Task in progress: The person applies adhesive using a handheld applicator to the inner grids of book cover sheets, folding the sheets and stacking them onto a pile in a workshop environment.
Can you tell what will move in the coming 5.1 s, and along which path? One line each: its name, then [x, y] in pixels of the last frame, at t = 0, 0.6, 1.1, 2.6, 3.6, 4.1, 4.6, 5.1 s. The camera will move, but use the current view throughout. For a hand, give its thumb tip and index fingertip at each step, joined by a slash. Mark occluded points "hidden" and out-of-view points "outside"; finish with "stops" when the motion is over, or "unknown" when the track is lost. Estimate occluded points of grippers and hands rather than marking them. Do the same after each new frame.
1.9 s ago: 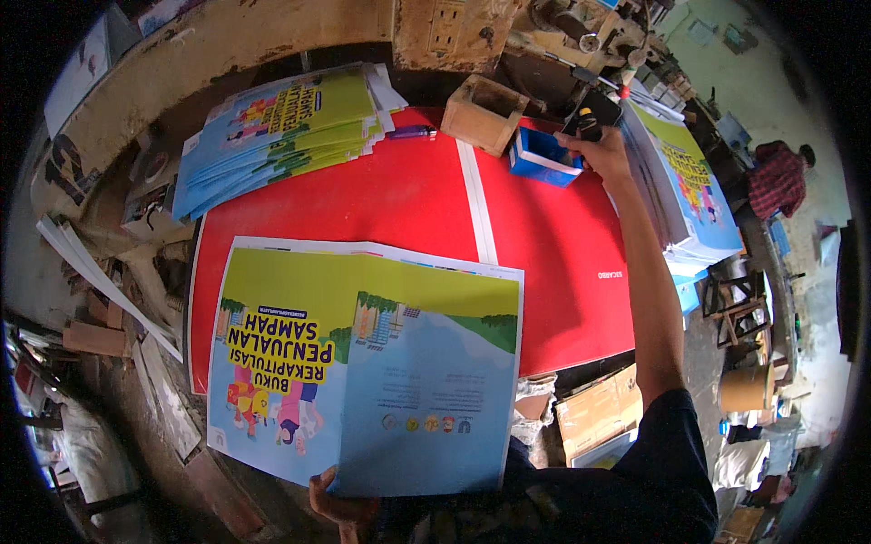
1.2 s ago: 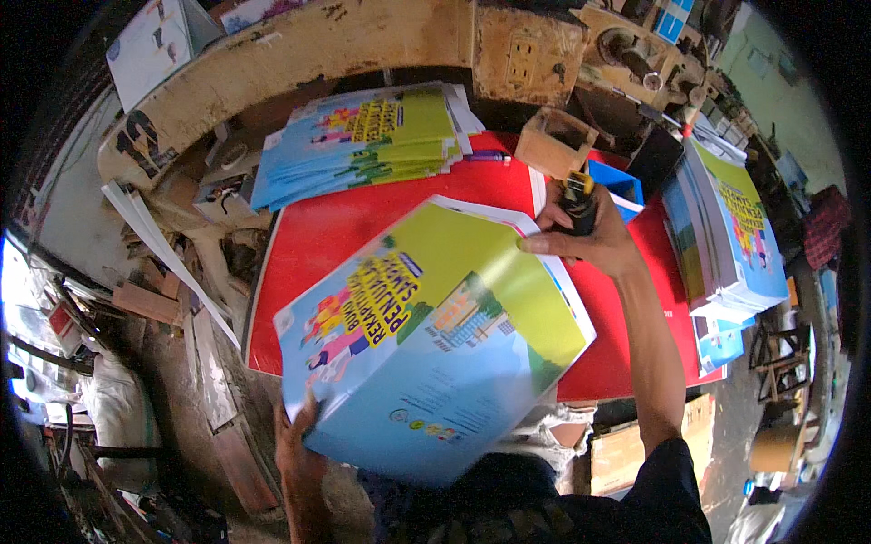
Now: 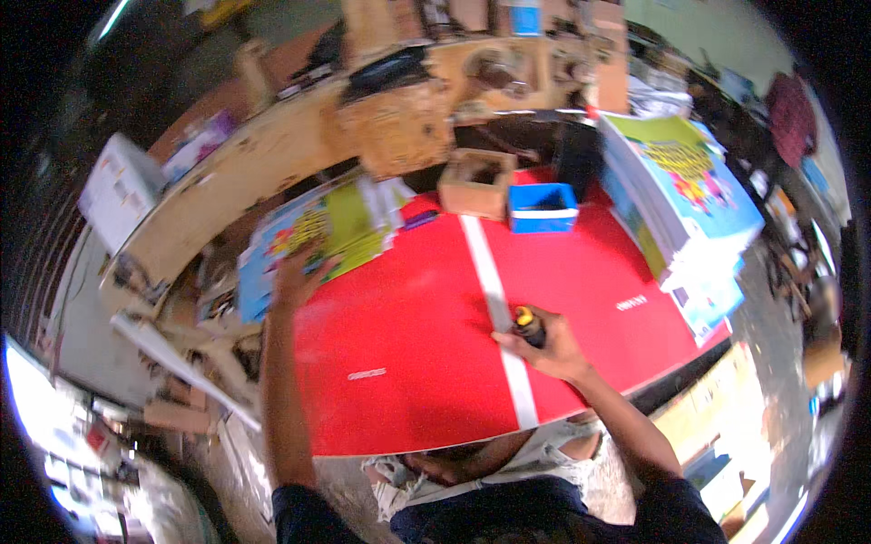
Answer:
black and yellow hand tool: [529, 326] [704, 223] [747, 294] [584, 342] stops
blue and green booklet: [680, 170] [679, 169] [661, 204] [392, 373] [446, 340] stops
blue and green booklet: hidden hidden [665, 155] [678, 173] [751, 121] [772, 146] [657, 165] [673, 168]
left hand: [334, 261]/[320, 240] [627, 465]/[649, 419] [578, 459]/[602, 370] [426, 427]/[396, 386] [587, 278]/[573, 208] [727, 188]/[707, 162] [649, 176]/[642, 184] [552, 281]/[518, 248]
right hand: [498, 337]/[509, 333] [675, 239]/[695, 221] [726, 282]/[732, 270] [723, 227]/[749, 208] unknown

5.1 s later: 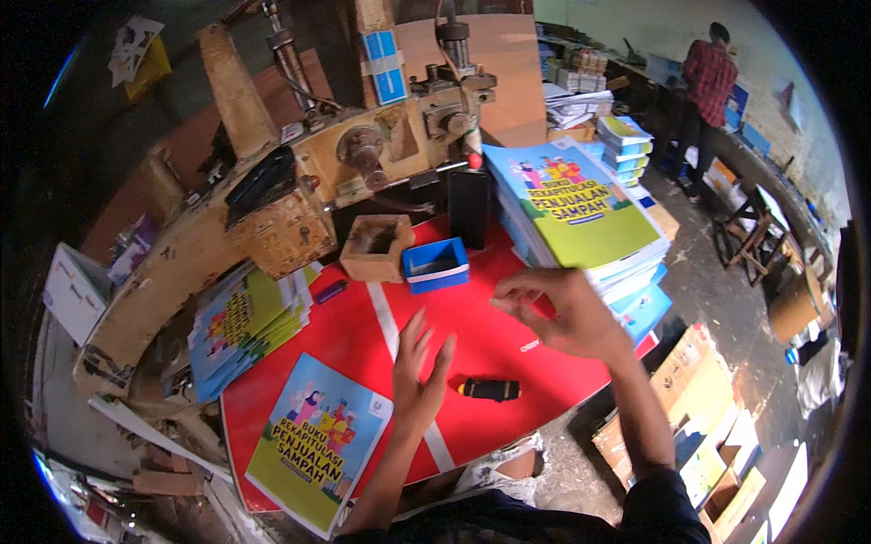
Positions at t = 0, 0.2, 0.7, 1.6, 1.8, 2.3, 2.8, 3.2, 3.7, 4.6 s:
blue and green booklet: [318, 443] [332, 432] [311, 444] [318, 441] [319, 440] [353, 460] [349, 456] [351, 454] [351, 454] [340, 458]
left hand: [451, 342]/[422, 311] [373, 426]/[351, 401] [359, 449]/[331, 425] [362, 445]/[335, 423] [365, 446]/[333, 422] [433, 485]/[372, 444] [410, 490]/[361, 449] [399, 483]/[359, 449] [428, 493]/[377, 455] [372, 480]/[365, 457]
right hand: [510, 309]/[503, 295] [512, 268]/[526, 245] [485, 238]/[496, 224] [495, 215]/[506, 220] [488, 223]/[503, 226] [498, 242]/[509, 228] [497, 248]/[493, 217] [497, 246]/[494, 222] [498, 257]/[499, 247] [500, 250]/[509, 253]

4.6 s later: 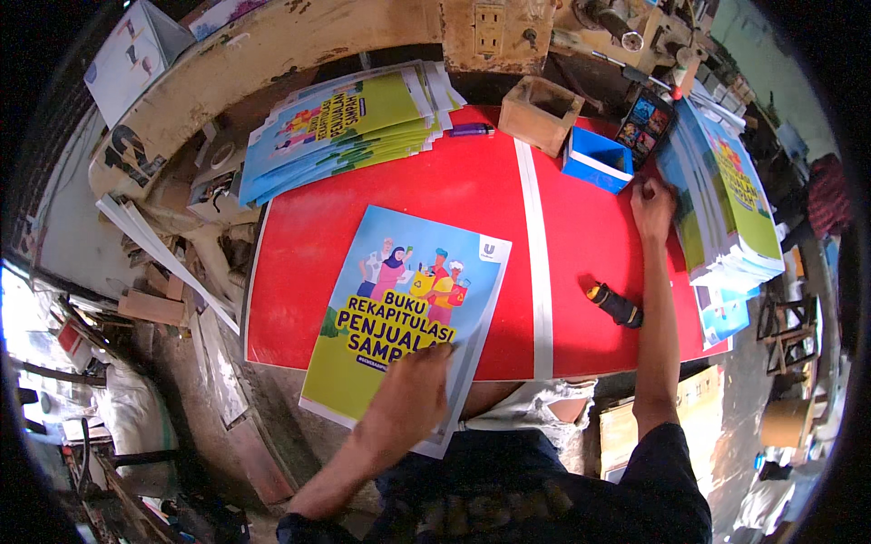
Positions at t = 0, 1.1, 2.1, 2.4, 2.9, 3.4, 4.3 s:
blue and green booklet: [406, 324] [413, 309] [410, 326] [412, 320] [407, 326] [425, 319] [418, 322]
left hand: [439, 365]/[442, 332] [519, 405]/[520, 370] [290, 402]/[283, 393] [372, 426]/[352, 393] [335, 395]/[277, 379] [304, 400]/[303, 406] [284, 380]/[276, 370]
right hand: [634, 183]/[640, 190] [645, 165]/[656, 162] [649, 166]/[660, 163] [647, 164]/[657, 166] [640, 147]/[656, 136] [599, 205]/[598, 186] [492, 386]/[451, 355]

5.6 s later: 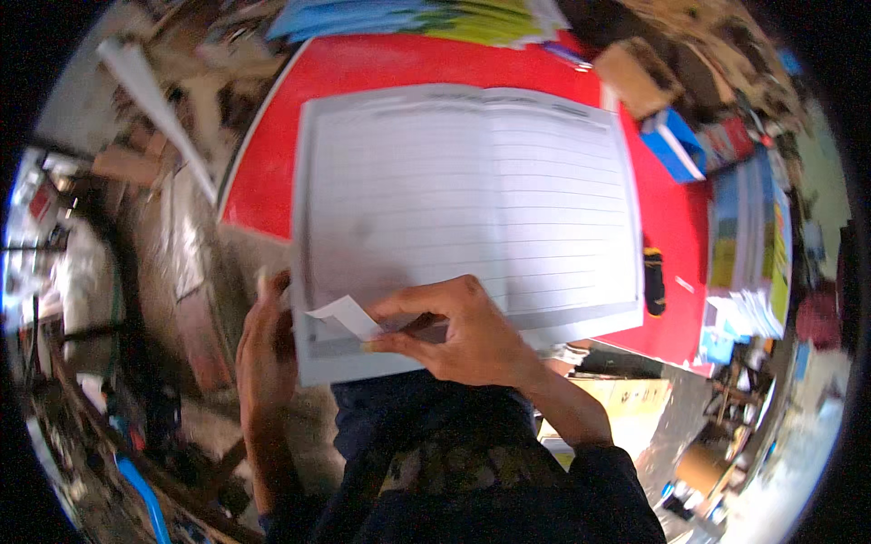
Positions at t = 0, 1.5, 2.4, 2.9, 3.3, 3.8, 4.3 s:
black and yellow hand tool: [653, 280] [653, 280] [653, 280] [653, 280] [653, 280] [666, 276] [541, 223]
blue and green booklet: [483, 224] [450, 189] [468, 225] stops
left hand: [284, 294]/[295, 274] [485, 265]/[480, 194] [509, 295]/[503, 226] [504, 297]/[502, 226] [516, 300]/[520, 233] [491, 242]/[468, 126] [511, 278]/[475, 153]
right hand: [376, 353]/[366, 310] [690, 188]/[713, 173] [686, 203]/[713, 192] [683, 188]/[709, 168] [687, 195]/[706, 186] [651, 276]/[661, 261] [526, 242]/[526, 202]

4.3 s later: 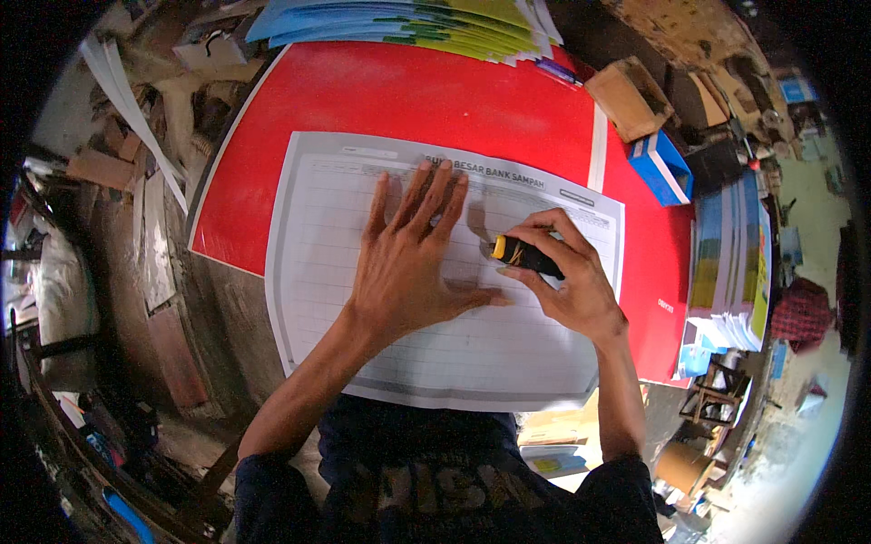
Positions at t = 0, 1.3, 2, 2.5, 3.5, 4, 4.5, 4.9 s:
black and yellow hand tool: [528, 257] [512, 238] [534, 227] [514, 247] [534, 229] [515, 242] [507, 246] [504, 244]
right hand: [510, 272]/[511, 232] [504, 256]/[507, 218] [522, 234]/[528, 194] [520, 272]/[505, 231] [514, 258]/[519, 213] [505, 276]/[499, 229] [509, 270]/[503, 236] [507, 266]/[506, 237]

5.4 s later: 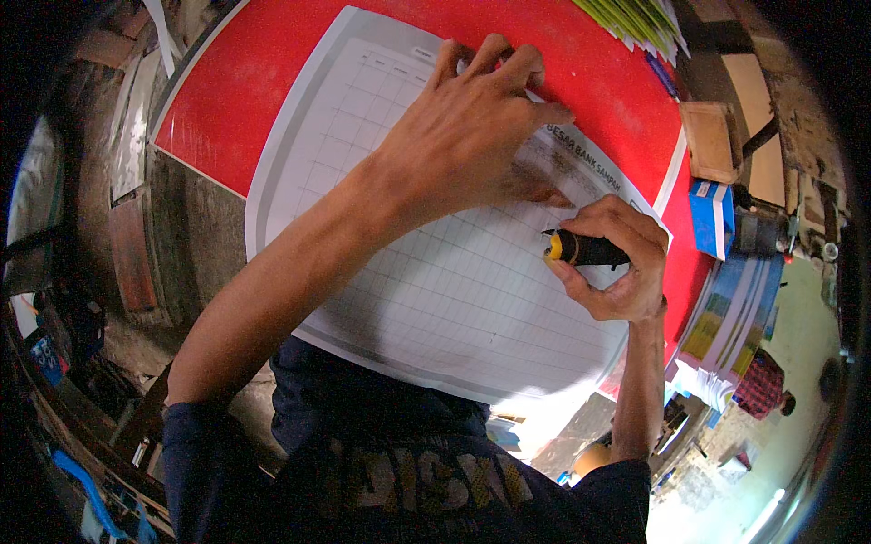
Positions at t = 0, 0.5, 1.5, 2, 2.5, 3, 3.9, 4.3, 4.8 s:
black and yellow hand tool: [587, 249] [587, 239] [593, 241] [589, 243] [592, 242] [582, 296] [686, 281] [681, 260] [689, 250]
blue and green booklet: [497, 228] [497, 228] [497, 228] [497, 228] [497, 228] [497, 228] [497, 228] [508, 212] [506, 216]
left hand: [539, 187]/[563, 120] [536, 184]/[558, 114] [558, 194]/[578, 101] [554, 202]/[568, 112] [545, 186]/[560, 105] [534, 181]/[563, 106] [547, 175]/[550, 83] [532, 190]/[554, 128] [486, 218]/[515, 164]
right hand: [557, 257]/[571, 230] [565, 257]/[574, 228] [571, 255]/[578, 226] [560, 257]/[577, 230] [569, 257]/[575, 225] [553, 323]/[567, 286] [683, 275]/[695, 277] [674, 252]/[698, 240] [685, 246]/[706, 236]

